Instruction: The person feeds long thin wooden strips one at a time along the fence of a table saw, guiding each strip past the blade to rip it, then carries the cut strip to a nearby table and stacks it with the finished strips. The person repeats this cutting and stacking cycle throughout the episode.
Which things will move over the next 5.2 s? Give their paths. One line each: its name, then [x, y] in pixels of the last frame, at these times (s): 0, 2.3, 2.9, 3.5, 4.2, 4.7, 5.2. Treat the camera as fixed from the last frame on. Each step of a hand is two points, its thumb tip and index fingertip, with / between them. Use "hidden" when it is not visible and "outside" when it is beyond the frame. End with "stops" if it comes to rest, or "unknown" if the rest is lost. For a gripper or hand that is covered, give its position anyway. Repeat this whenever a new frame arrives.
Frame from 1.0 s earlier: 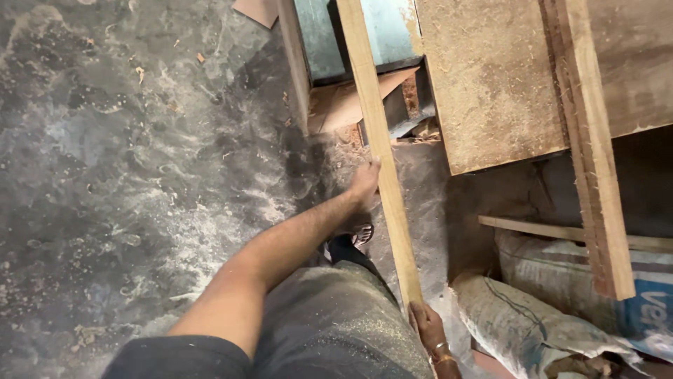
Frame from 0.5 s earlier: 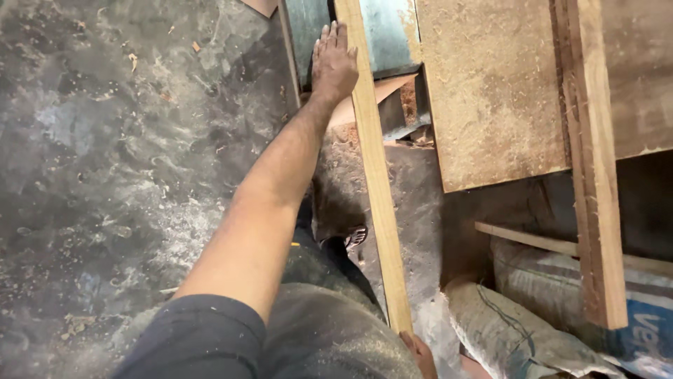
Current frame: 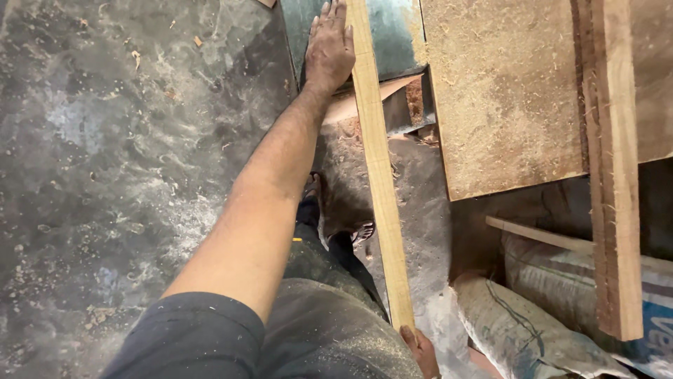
long pale wooden strip: [380, 174] [376, 161] [375, 144] stops
left hand: [348, 28]/outside outside outside [344, 2]/outside outside stops
right hand: [404, 325]/[395, 329] [406, 278]/[396, 284] [391, 206]/[377, 223] [391, 226]/[382, 240] [390, 216]/[381, 228] [391, 220]/[384, 227] [401, 216]/[383, 226]

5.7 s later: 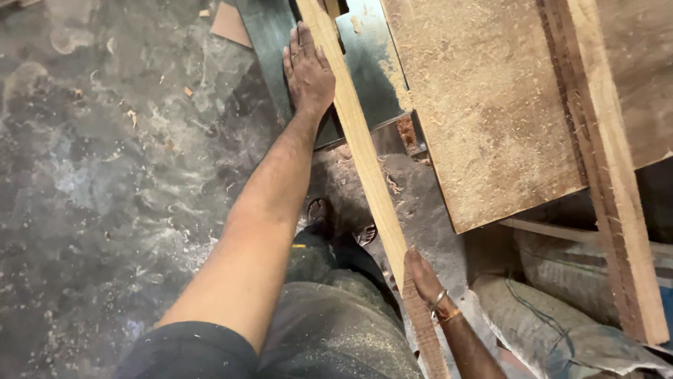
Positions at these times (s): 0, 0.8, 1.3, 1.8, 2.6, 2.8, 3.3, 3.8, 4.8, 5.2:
long pale wooden strip: [375, 187] [373, 180] [373, 180] [373, 183] [378, 187] [375, 180] [375, 176] [373, 173] [368, 161] [365, 153]
left hand: [319, 50]/[303, 25] [319, 44]/[300, 19] [319, 47]/[301, 21] [324, 59]/[305, 33] [329, 68]/[310, 42] [324, 56]/[304, 30] [321, 45]/[301, 20] [318, 39]/[298, 12] [308, 17]/outside [306, 9]/outside
right hand: [413, 249]/[399, 257] [408, 258]/[394, 268] [410, 261]/[400, 275] [412, 271]/[402, 284] [418, 279]/[407, 291] [416, 270]/[405, 282] [414, 260]/[404, 274] [411, 255]/[402, 270] [405, 239]/[395, 254] [403, 233]/[392, 249]

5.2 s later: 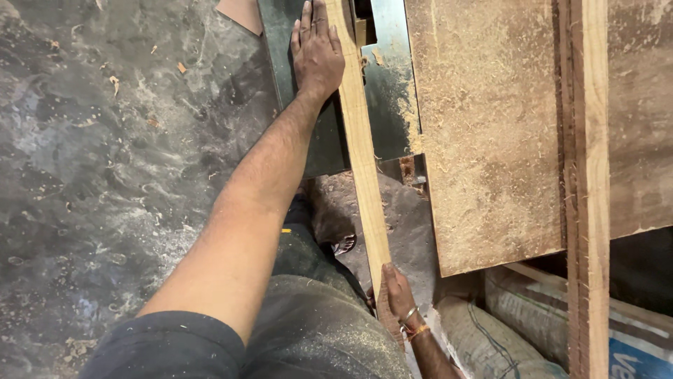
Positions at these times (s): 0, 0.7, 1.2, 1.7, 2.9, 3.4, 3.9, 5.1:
long pale wooden strip: [367, 184] [366, 175] [364, 168] [362, 156] [358, 131] [356, 124] [358, 129] [363, 161]
left hand: [331, 29]/outside [331, 22]/outside [331, 26]/outside [329, 10]/outside outside outside unknown
right hand: [389, 265]/[376, 278] [389, 260]/[376, 274] [389, 264]/[376, 274] [387, 252]/[374, 264] [383, 222]/[368, 241] [381, 207]/[366, 227] [379, 198]/[364, 217] [378, 198]/[368, 220]

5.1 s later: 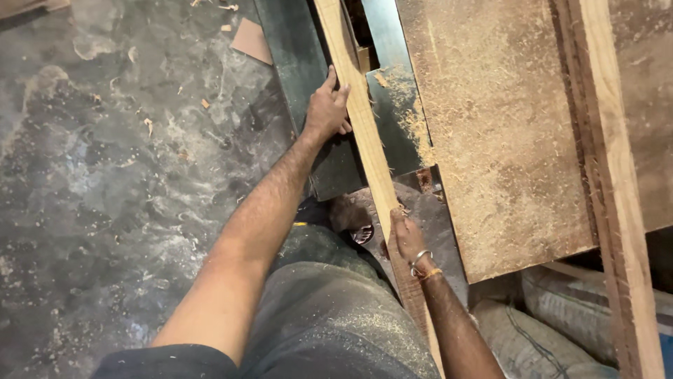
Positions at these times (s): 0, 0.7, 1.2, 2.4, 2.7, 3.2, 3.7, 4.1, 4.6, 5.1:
long pale wooden strip: [379, 177] [377, 168] [373, 153] [379, 174] [380, 179] [377, 172] [375, 159] [372, 151] [369, 139] [368, 141]
left hand: [347, 88]/[331, 66] [339, 59]/[323, 38] [334, 41]/[321, 20] [347, 79]/[327, 55] [345, 76]/[326, 53] [341, 62]/[322, 38] [336, 40]/[325, 16] [330, 23]/[329, 13] outside/[327, 15] [330, 35]/[318, 11]
right hand: [397, 210]/[390, 232] [392, 187]/[381, 207] [389, 172]/[382, 197] [383, 182]/[386, 205] [398, 234]/[392, 248] [395, 220]/[390, 239] [391, 202]/[384, 221] [387, 189]/[385, 212] [381, 171]/[387, 203] [379, 165]/[382, 198]

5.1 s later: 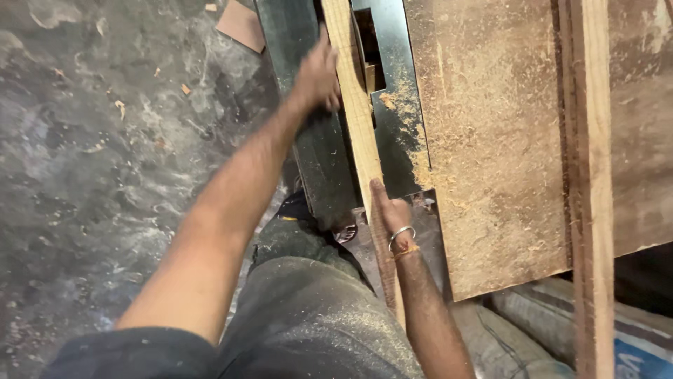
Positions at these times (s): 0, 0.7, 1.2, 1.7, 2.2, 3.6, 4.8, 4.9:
long pale wooden strip: [367, 160] [373, 188] [372, 185] [371, 181] [370, 173] [372, 188] [372, 175] [371, 175]
left hand: [337, 50]/[325, 21] [351, 98]/[329, 65] [347, 84]/[325, 52] [343, 69]/[320, 36] [338, 42]/[321, 13] [352, 97]/[326, 62] [344, 63]/[321, 29] [347, 87]/[324, 54]
right hand: [377, 183]/[376, 214] [383, 238]/[379, 245] [380, 227]/[377, 241] [377, 215]/[376, 231] [374, 195]/[373, 215] [379, 222]/[377, 230] [374, 187]/[375, 213] [374, 186]/[373, 212]

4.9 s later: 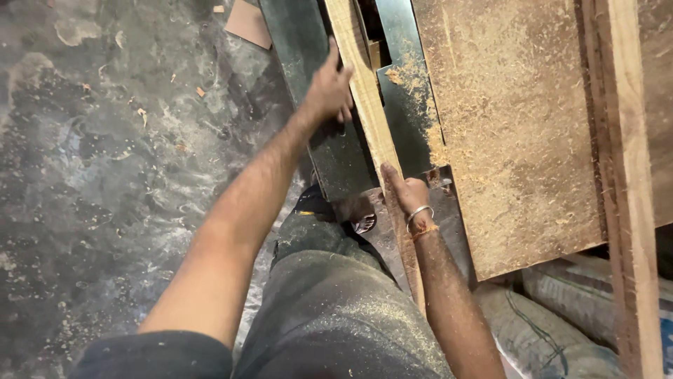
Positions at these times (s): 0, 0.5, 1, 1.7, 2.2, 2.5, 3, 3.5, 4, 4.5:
long pale wooden strip: [383, 156] [392, 184] [389, 172] [383, 147] [380, 137] [379, 131] [379, 135] [381, 147] [385, 157] [384, 156]
left hand: [352, 67]/[327, 35] [357, 83]/[331, 49] [352, 62]/[326, 29] [343, 32]/outside [337, 13]/outside [335, 3]/outside [336, 7]/outside [357, 82]/[334, 50] [353, 69]/[331, 36] [350, 58]/[327, 25]
right hand: [386, 166]/[388, 194] [405, 235]/[400, 243] [403, 221]/[398, 233] [398, 198]/[393, 213] [393, 183]/[388, 200] [391, 176]/[387, 197] [389, 169]/[388, 197] [388, 174]/[388, 198] [388, 189]/[392, 206] [394, 216]/[394, 225]

